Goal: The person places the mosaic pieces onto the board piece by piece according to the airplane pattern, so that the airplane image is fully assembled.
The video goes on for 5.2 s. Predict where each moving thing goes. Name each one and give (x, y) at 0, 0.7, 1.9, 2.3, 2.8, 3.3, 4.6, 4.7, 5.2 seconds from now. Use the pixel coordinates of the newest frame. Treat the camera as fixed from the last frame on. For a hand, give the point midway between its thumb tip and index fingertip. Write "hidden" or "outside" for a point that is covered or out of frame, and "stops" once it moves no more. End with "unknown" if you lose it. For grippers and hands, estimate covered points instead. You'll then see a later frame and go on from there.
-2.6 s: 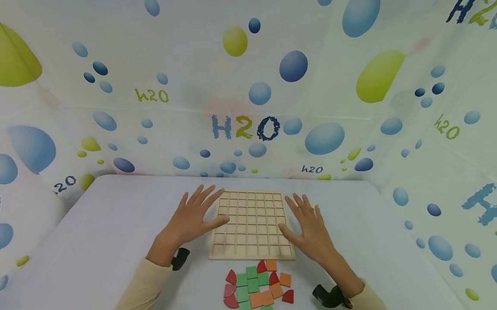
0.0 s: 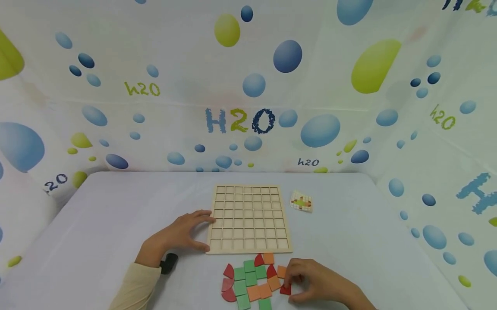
red quarter-circle mosaic piece: (286, 289) (286, 289) (281, 252) (279, 242) (279, 234) (280, 228) stops
right hand: (281, 294) (280, 291) (276, 253) (274, 244) (274, 236) (275, 229) (274, 229) stops

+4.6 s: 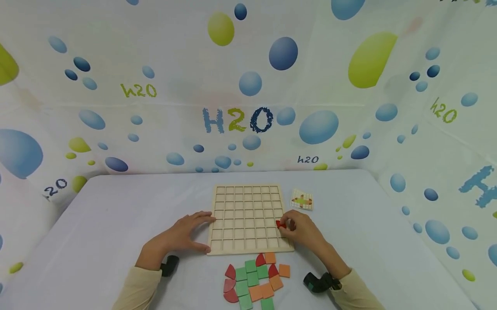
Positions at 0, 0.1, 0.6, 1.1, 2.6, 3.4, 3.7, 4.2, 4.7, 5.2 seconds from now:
right hand: (275, 228) (275, 228) (272, 226) (271, 226) (273, 224) (274, 225) (275, 228) (271, 237) (272, 247) (273, 263)

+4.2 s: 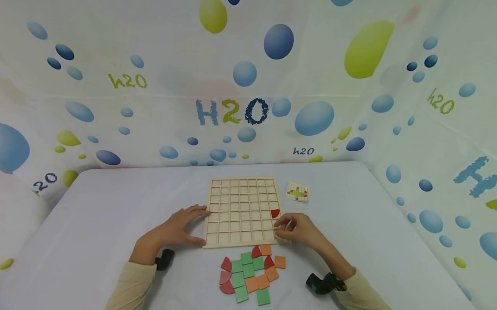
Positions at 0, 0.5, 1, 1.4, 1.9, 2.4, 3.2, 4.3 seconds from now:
orange square mosaic piece: (280, 262) (280, 262) (280, 262) (280, 259) (279, 253) (277, 238) (276, 224) (277, 209)
right hand: (270, 231) (271, 241) (272, 256) (273, 262) (271, 254) (269, 239) (269, 225) (270, 209)

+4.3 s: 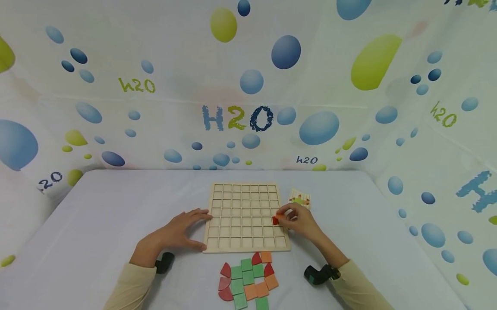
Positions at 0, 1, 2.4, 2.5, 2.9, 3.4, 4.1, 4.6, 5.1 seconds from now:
right hand: (272, 217) (270, 212) (265, 225) (264, 226) (257, 234) (248, 255) (249, 260) stops

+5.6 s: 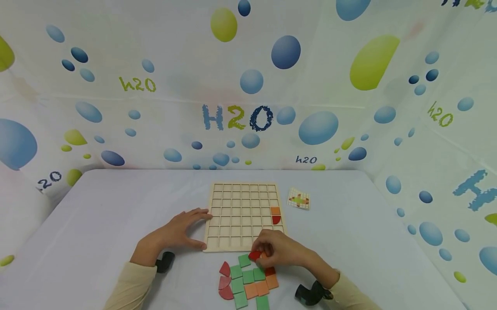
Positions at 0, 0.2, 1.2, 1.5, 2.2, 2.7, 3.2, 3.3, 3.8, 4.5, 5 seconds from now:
red quarter-circle mosaic piece: (255, 256) (254, 252) (263, 229) (265, 225) (272, 210) (274, 205) stops
right hand: (250, 257) (250, 254) (257, 231) (259, 226) (265, 210) (268, 207) (268, 206) (268, 206) (268, 205) (269, 208) (268, 215)

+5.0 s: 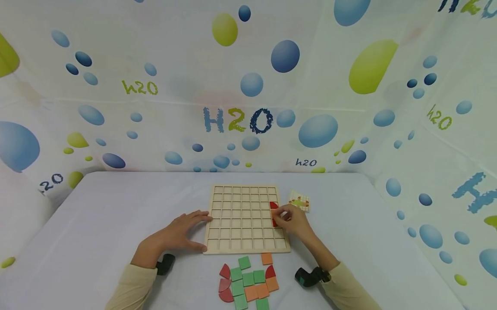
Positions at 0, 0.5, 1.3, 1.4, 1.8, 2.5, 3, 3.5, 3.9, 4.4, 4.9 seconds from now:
orange square mosaic piece: (266, 258) (266, 258) (266, 258) (266, 258) (266, 258) (268, 261) (270, 260) (270, 260) (269, 256) (268, 248) (270, 237)
right hand: (269, 217) (267, 227) (261, 250) (261, 252) (260, 260) (262, 261) (263, 263) (263, 263) (262, 259) (262, 250) (263, 237)

